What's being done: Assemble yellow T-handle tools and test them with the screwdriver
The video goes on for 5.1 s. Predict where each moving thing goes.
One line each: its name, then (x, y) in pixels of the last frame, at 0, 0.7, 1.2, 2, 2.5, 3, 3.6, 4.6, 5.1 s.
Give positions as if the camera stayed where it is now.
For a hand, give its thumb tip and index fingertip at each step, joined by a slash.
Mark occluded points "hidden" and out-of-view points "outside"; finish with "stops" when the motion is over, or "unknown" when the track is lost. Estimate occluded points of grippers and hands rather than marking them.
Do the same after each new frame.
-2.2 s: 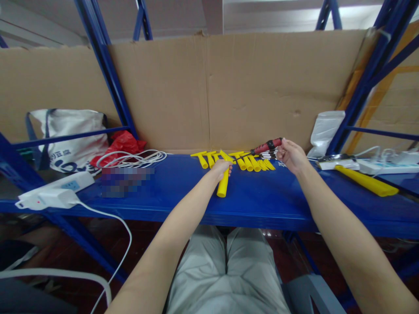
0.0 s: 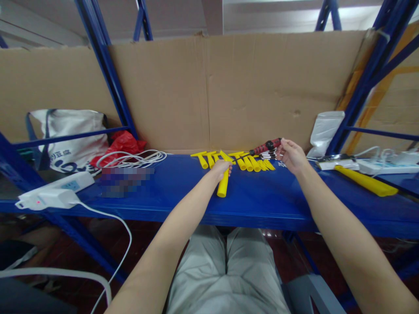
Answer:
red and black screwdriver: (265, 147) (267, 149) (266, 149) (269, 153) (260, 160) (251, 171) stops
yellow T-handle tool: (225, 178) (225, 178) (224, 178) (225, 177) (226, 177) (226, 177) (228, 173) (241, 163) (247, 164)
left hand: (232, 164)/(231, 163) (233, 164)/(232, 162) (232, 164)/(231, 163) (233, 163)/(232, 162) (233, 163)/(233, 162) (234, 163)/(233, 162) (234, 163)/(232, 151) (238, 171)/(248, 162) (243, 172)/(254, 167)
right hand: (279, 137)/(281, 144) (278, 138)/(282, 144) (275, 140)/(277, 144) (277, 139)/(281, 144) (267, 153)/(271, 156) (257, 167)/(261, 170) (258, 170)/(263, 174) (284, 168)/(281, 164) (282, 168)/(277, 165)

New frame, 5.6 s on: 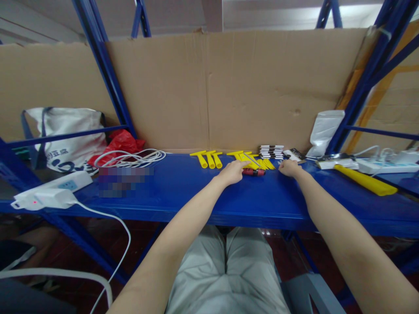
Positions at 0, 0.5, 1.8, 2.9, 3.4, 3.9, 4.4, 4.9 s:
yellow T-handle tool: (244, 160) (244, 159) (246, 156) (245, 159) (239, 150) (233, 171) stops
left hand: (241, 171)/(251, 164) (240, 171)/(250, 163) (240, 167)/(249, 159) (236, 171)/(250, 157) (235, 162)/(243, 144) (241, 164)/(236, 146) stops
right hand: (280, 169)/(278, 171) (259, 158)/(259, 160) (252, 159)/(253, 157) (251, 156)/(256, 162) (266, 155)/(265, 157) (286, 161)/(292, 164) (289, 168)/(285, 167) (288, 167)/(287, 168)

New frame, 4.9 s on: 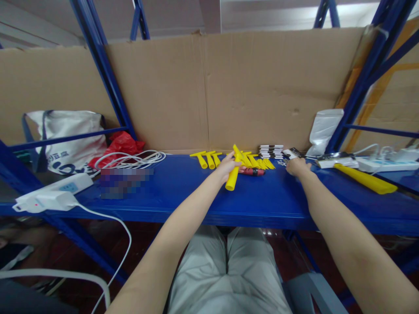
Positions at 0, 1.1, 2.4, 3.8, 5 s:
red and black screwdriver: (251, 172) (251, 172) (251, 171) (285, 148) (286, 144)
left hand: (243, 162)/(235, 148) (250, 170)/(250, 154) (235, 163)/(227, 150) (236, 163)/(231, 153) (248, 170)/(249, 160)
right hand: (287, 167)/(287, 167) (253, 154)/(253, 156) (254, 168)/(255, 167) (292, 132)/(302, 138) (305, 129)/(306, 141)

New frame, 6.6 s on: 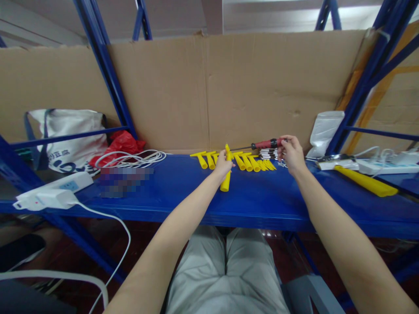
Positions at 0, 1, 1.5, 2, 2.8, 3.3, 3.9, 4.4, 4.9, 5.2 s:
right hand: (280, 140)/(282, 138) (277, 139)/(280, 142) (275, 141)/(278, 143) (271, 145)/(276, 142) (279, 137)/(280, 145) stops

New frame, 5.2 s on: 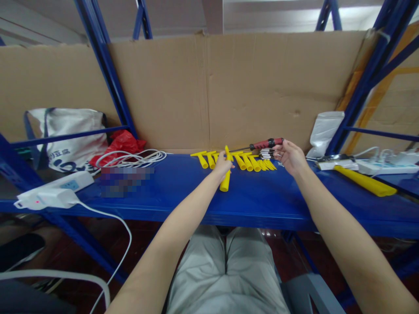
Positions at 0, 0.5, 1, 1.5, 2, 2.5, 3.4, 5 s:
red and black screwdriver: (266, 144) (267, 148) (265, 145) (267, 147) (265, 145) (267, 147) (265, 147) (264, 160)
right hand: (281, 136)/(280, 143) (282, 136)/(281, 145) (280, 137)/(282, 144) (282, 137)/(278, 141) (278, 139)/(278, 144) (280, 138)/(279, 142) (278, 137)/(280, 147) (272, 152)/(274, 154)

